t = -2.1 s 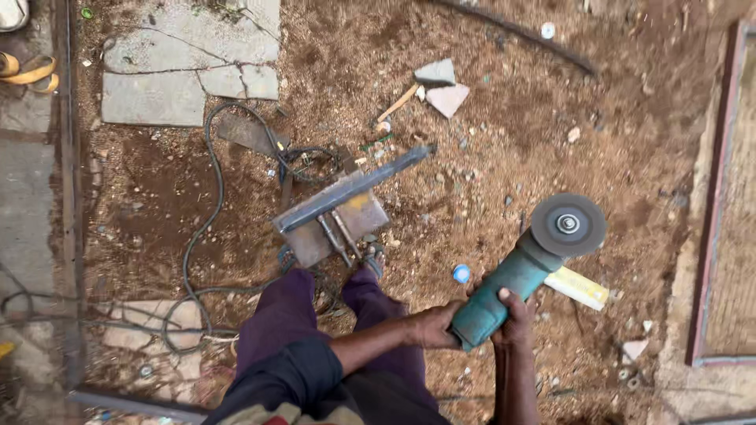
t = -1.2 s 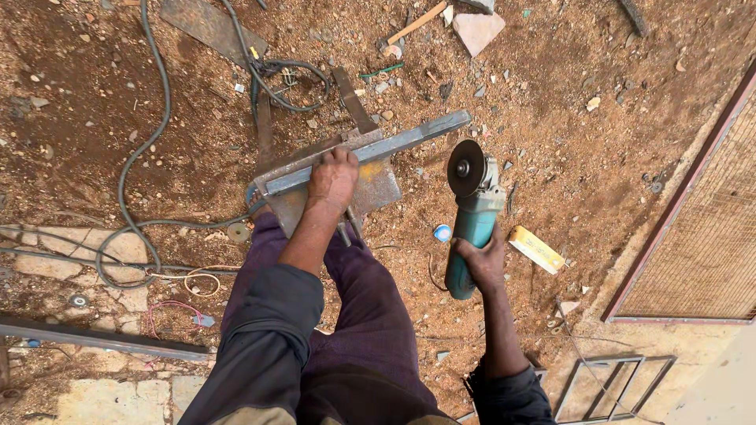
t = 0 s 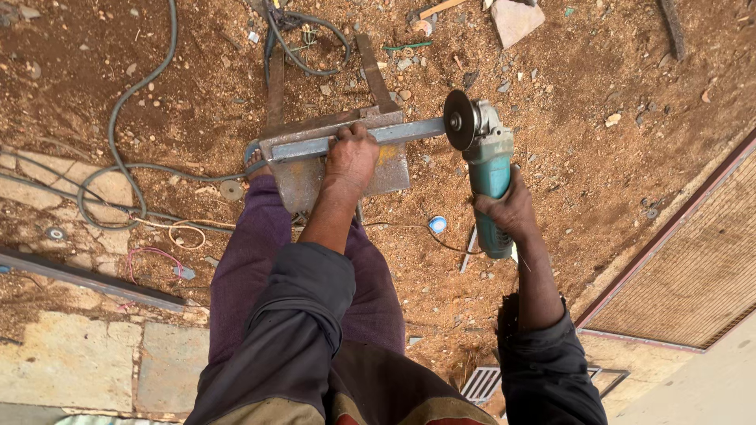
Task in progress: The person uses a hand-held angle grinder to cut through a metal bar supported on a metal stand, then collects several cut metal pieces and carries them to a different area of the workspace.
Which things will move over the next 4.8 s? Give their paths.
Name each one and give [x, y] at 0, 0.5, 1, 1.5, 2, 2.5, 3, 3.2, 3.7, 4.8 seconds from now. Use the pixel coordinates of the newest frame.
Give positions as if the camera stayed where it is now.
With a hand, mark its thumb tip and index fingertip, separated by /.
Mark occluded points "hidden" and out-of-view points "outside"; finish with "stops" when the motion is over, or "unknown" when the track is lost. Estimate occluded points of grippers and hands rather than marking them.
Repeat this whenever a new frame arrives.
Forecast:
teal angle grinder: [488, 169] [488, 151] [490, 184] [488, 165] [487, 174] [482, 185] [473, 188] [473, 180] [470, 184] [467, 183]
right hand: [469, 202]/[504, 163] [478, 186]/[502, 148] [477, 216]/[503, 179] [477, 201]/[505, 165] [471, 208]/[497, 175] [464, 212]/[505, 180] [451, 210]/[487, 183] [451, 204]/[485, 178] [451, 206]/[480, 182] [447, 202]/[474, 179]

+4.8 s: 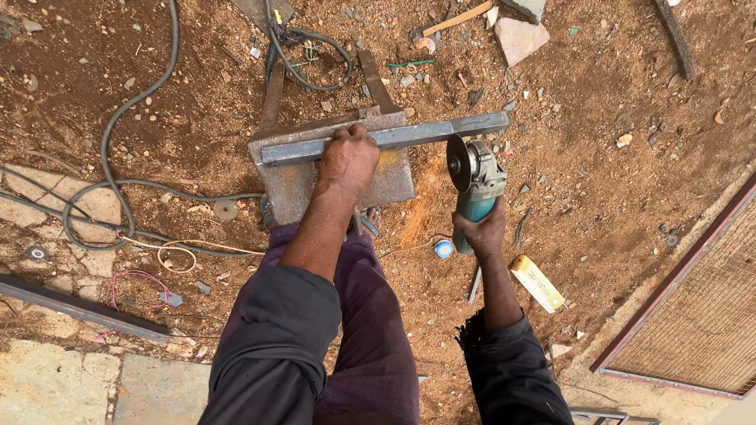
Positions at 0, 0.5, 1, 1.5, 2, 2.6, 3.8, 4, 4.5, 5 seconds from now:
teal angle grinder: [477, 195] [476, 194] [476, 198] [484, 185] [482, 190] [476, 194] [476, 258] [484, 283] [505, 222] [497, 186]
short grey angle iron bar: [357, 143] [356, 141] [355, 143] [353, 142] [351, 140] [356, 140] [357, 142] [328, 186] [299, 185] [299, 185]
left hand: [352, 162]/[358, 145] [355, 161]/[358, 145] [355, 161]/[360, 144] [356, 161]/[361, 146] [354, 162]/[359, 144] [355, 162]/[360, 144] [358, 155]/[362, 139] [326, 195]/[332, 182] [373, 133]/[357, 97] [383, 106]/[363, 110]
right hand: [455, 215]/[485, 191] [455, 213]/[484, 192] [457, 217]/[485, 192] [461, 208]/[494, 180] [458, 212]/[490, 186] [454, 214]/[485, 191] [457, 279]/[485, 255] [463, 300]/[488, 281] [480, 250]/[514, 220] [476, 216]/[507, 184]

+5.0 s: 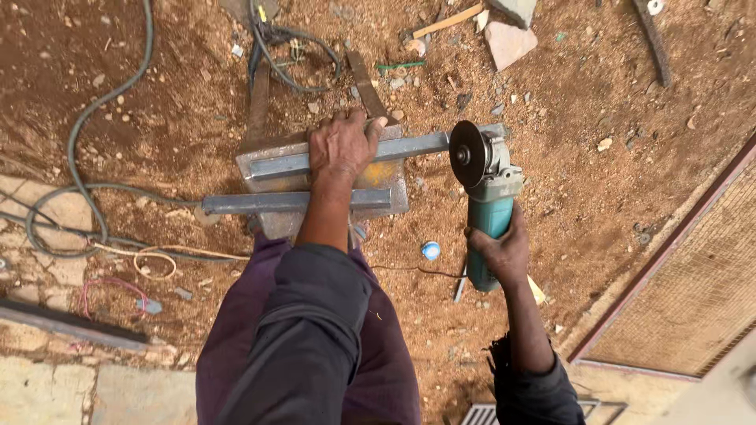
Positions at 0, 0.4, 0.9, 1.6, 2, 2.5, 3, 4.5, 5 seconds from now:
teal angle grinder: [491, 203] [489, 212] [487, 211] [481, 206] [482, 209] [481, 208] [480, 191] [489, 216] [491, 204]
left hand: [377, 120]/[357, 123] [379, 126]/[358, 137] [379, 127]/[358, 137] [376, 126]/[358, 139] [375, 126]/[358, 137] stops
right hand: [471, 233]/[501, 200] [472, 236]/[509, 205] [469, 238]/[504, 210] [465, 233]/[502, 200] [464, 236]/[505, 201] [464, 237]/[504, 202] [459, 221]/[499, 187] [472, 245]/[507, 212] [472, 233]/[507, 202]

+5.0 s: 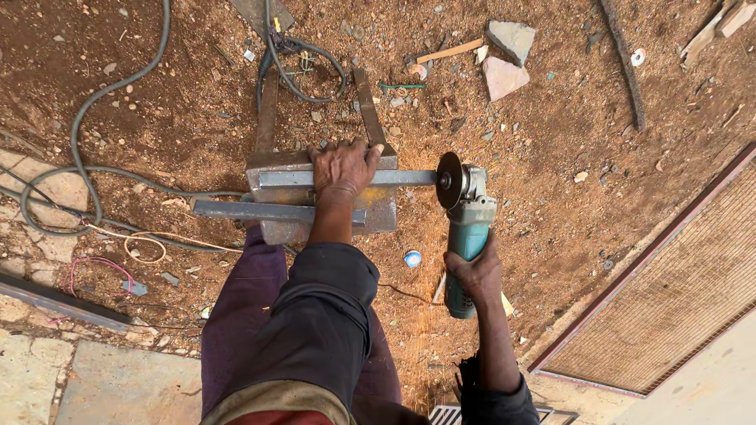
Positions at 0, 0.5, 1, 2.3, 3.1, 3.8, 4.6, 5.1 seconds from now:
teal angle grinder: [469, 230] [471, 227] [469, 222] [465, 240] [448, 273] [444, 305] [396, 300] [411, 291]
long grey angle iron bar: [373, 178] [374, 178] [375, 179] [371, 180] [346, 179] [353, 179] stops
left hand: [378, 146]/[361, 154] [379, 147]/[360, 155] [379, 148]/[360, 155] [378, 148]/[359, 153] [376, 148]/[356, 150] [396, 188]/[387, 153] [379, 371]/[395, 342] [391, 351]/[382, 307]
right hand: [450, 254]/[483, 229] [453, 255]/[484, 227] [451, 250]/[486, 221] [449, 267]/[482, 242] [432, 295]/[459, 274] [433, 322]/[427, 311] [392, 311]/[378, 307] [398, 311]/[394, 294]

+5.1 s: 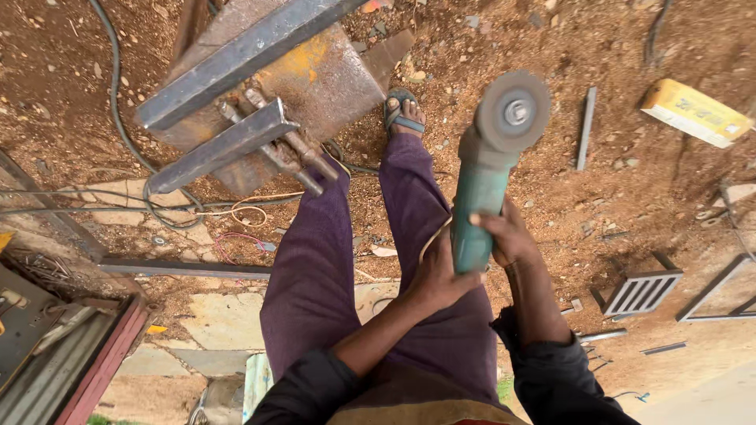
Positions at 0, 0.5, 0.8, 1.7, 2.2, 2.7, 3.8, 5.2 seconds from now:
teal angle grinder: [487, 175] [502, 73] [532, 24] [494, 50] stops
short grey angle iron bar: [220, 149] [220, 149] [219, 167] [232, 163] [123, 314] outside hidden outside
long grey angle iron bar: [250, 56] [250, 56] [250, 56] [257, 59] [60, 418] hidden hidden hidden
left hand: [482, 268]/[454, 211] [333, 213]/[314, 201] [253, 178]/[213, 168] [259, 163]/[229, 144] [86, 324]/[103, 295] outside unknown
right hand: [470, 213]/[471, 186] [475, 100]/[493, 93] [493, 52]/[527, 49] [391, 18]/[387, 1] [260, 207]/[315, 97] unknown

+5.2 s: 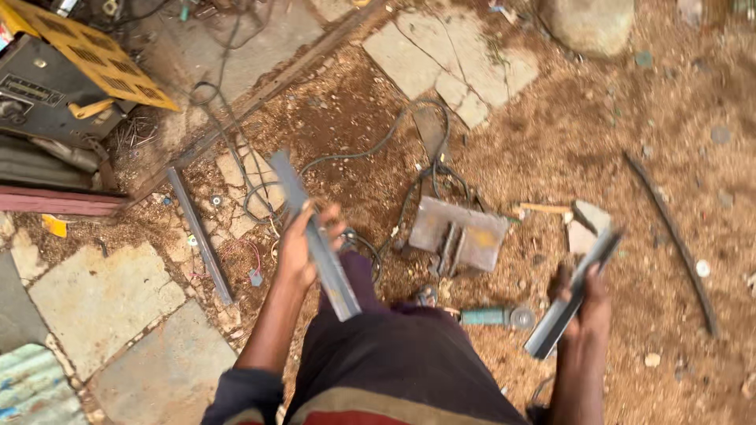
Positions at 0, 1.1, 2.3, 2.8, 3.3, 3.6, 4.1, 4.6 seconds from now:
short grey angle iron bar: [315, 236] [236, 72] outside outside outside outside outside outside
left hand: [311, 209]/[314, 197] [215, 50]/[241, 60] outside outside outside outside outside outside
right hand: [589, 273]/[575, 264] [384, 93]/[386, 94] outside outside outside outside outside outside

